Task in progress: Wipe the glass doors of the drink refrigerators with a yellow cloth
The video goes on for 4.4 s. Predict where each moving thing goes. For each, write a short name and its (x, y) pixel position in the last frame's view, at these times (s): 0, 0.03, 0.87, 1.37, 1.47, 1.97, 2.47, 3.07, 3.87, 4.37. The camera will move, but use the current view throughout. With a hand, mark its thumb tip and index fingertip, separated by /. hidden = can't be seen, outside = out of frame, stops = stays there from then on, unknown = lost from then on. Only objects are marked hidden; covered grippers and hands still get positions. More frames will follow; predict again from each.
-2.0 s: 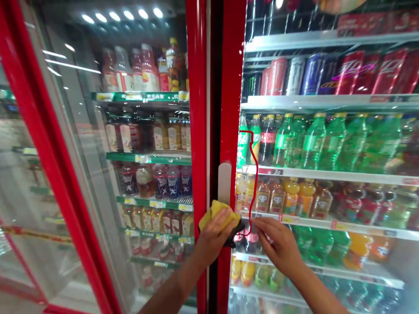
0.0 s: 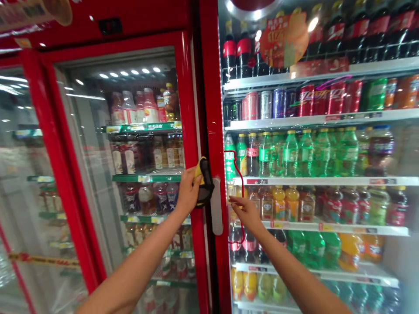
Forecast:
yellow cloth with black backing: (204, 181) (205, 185) (220, 198) (192, 209) (199, 220) (238, 269) hidden hidden hidden hidden
red-framed glass refrigerator door: (311, 179) (311, 179) (308, 186) (326, 211) (341, 210) outside outside outside outside outside
left hand: (201, 174)/(203, 168) (201, 178)/(203, 172) (217, 188)/(216, 187) (189, 204)/(192, 201) (193, 213)/(203, 205) unknown
right hand: (232, 204)/(227, 198) (230, 205)/(226, 199) (215, 205)/(216, 202) (214, 269)/(225, 264) (215, 289)/(235, 268) unknown

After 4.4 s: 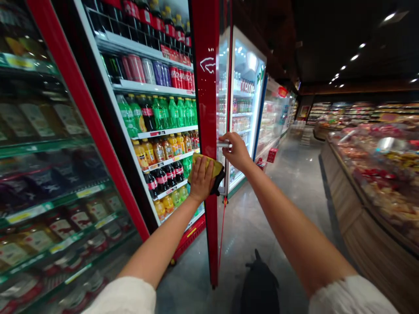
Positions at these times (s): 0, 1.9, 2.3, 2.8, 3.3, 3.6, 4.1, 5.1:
yellow cloth with black backing: (208, 174) (221, 126) (226, 88) outside outside outside outside (295, 35)
red-framed glass refrigerator door: (213, 140) (216, 134) (209, 113) (221, 91) (224, 86) (226, 85) (234, 91) (252, 97)
left hand: (215, 175)/(212, 162) (223, 126)/(228, 106) (225, 81)/(225, 64) outside outside outside outside (304, 33)/(317, 9)
right hand: (225, 151)/(219, 142) (251, 138)/(249, 132) (235, 64)/(221, 60) (248, 56)/(243, 61) (251, 56)/(249, 63) (259, 57)/(258, 63) (279, 57)/(277, 64) (324, 61)/(323, 62)

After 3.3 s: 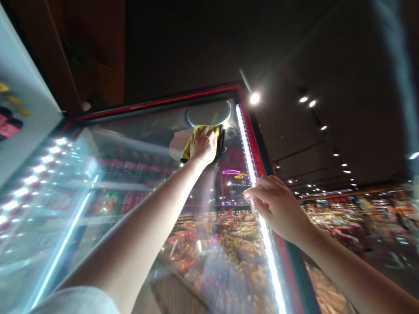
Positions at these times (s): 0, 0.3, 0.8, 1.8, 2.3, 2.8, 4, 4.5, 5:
yellow cloth with black backing: (204, 142) (217, 145) (213, 156) (209, 181) (194, 185) (178, 188) (127, 186) (123, 182) (112, 185)
red-framed glass refrigerator door: (160, 231) (150, 225) (146, 235) (147, 241) (152, 236) (150, 239) (143, 247) (134, 253) (130, 254)
left hand: (218, 138)/(219, 132) (231, 145)/(234, 135) (224, 156)/(226, 146) (220, 183)/(224, 174) (203, 183)/(204, 174) (186, 187)/(191, 178) (138, 182)/(140, 173) (132, 179)/(136, 171) (123, 181)/(124, 173)
right hand: (255, 193)/(246, 199) (256, 196)/(249, 201) (256, 199)/(250, 204) (243, 204)/(241, 205) (220, 199)/(217, 199) (200, 190)/(197, 189) (177, 204)/(175, 198) (166, 217)/(164, 207) (148, 220)/(151, 212)

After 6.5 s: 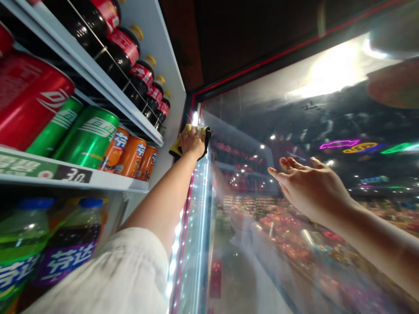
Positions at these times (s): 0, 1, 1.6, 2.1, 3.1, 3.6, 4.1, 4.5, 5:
yellow cloth with black backing: (192, 140) (210, 169) (240, 167) (261, 158) (311, 146) (331, 134) (385, 133) outside outside
red-framed glass refrigerator door: (291, 218) (300, 229) (320, 231) (346, 244) (350, 229) (358, 223) (358, 215) (369, 210) (389, 205)
left hand: (202, 136)/(201, 129) (218, 162)/(215, 151) (249, 164)/(250, 148) (279, 156)/(277, 140) (339, 139)/(324, 121) (361, 120)/(340, 104) outside outside outside
right hand: (289, 180)/(270, 169) (284, 184)/(272, 170) (300, 193)/(283, 180) (354, 195)/(333, 168) outside outside outside outside outside

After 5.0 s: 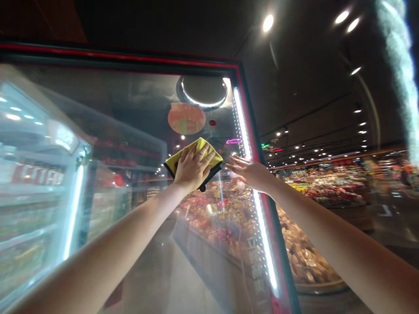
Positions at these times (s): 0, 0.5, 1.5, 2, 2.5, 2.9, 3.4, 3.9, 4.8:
yellow cloth with black backing: (194, 163) (217, 160) (232, 181) (231, 194) (217, 206) (192, 208) (173, 216) (148, 223) (102, 212)
red-framed glass refrigerator door: (134, 209) (148, 209) (156, 208) (145, 219) (126, 227) (122, 232) (137, 237) stops
left hand: (212, 161)/(216, 147) (232, 159)/(234, 147) (250, 184)/(253, 170) (245, 199)/(252, 184) (231, 212)/(238, 195) (207, 208)/(211, 190) (189, 214)/(192, 195) (164, 218)/(166, 198) (120, 209)/(122, 189)
right hand: (238, 176)/(225, 167) (251, 174)/(242, 170) (267, 174)/(256, 177) (263, 183)/(247, 173) (254, 187)/(241, 176) (247, 191)/(235, 180) (233, 197)/(218, 182) (224, 203)/(211, 187) (167, 223)/(158, 209)

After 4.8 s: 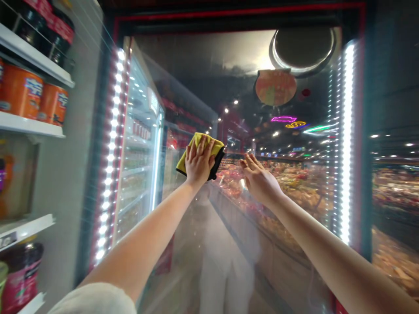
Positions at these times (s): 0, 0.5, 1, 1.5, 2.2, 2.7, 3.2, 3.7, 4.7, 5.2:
yellow cloth with black backing: (202, 156) (191, 163) (181, 157) (164, 163) (134, 170) (109, 167) (113, 179) (128, 183) (164, 186) (190, 194)
red-framed glass refrigerator door: (226, 179) (234, 177) (235, 174) (224, 173) (211, 175) (205, 173) (203, 176) (207, 179) (226, 183) (230, 181)
left hand: (212, 157)/(213, 141) (203, 161)/(204, 147) (192, 155)/(191, 141) (176, 163)/(176, 148) (144, 166)/(144, 154) (124, 163)/(125, 151) (128, 174)/(128, 162) (137, 176)/(136, 163) (176, 183)/(176, 169) (203, 196)/(208, 182)
right hand: (249, 175)/(239, 163) (240, 184)/(229, 169) (215, 182)/(210, 166) (206, 183)/(201, 168) (200, 193)/(186, 173) (200, 192)/(186, 175) (200, 192)/(189, 176) (200, 192)/(188, 175) (234, 198)/(218, 186) (252, 199)/(236, 188)

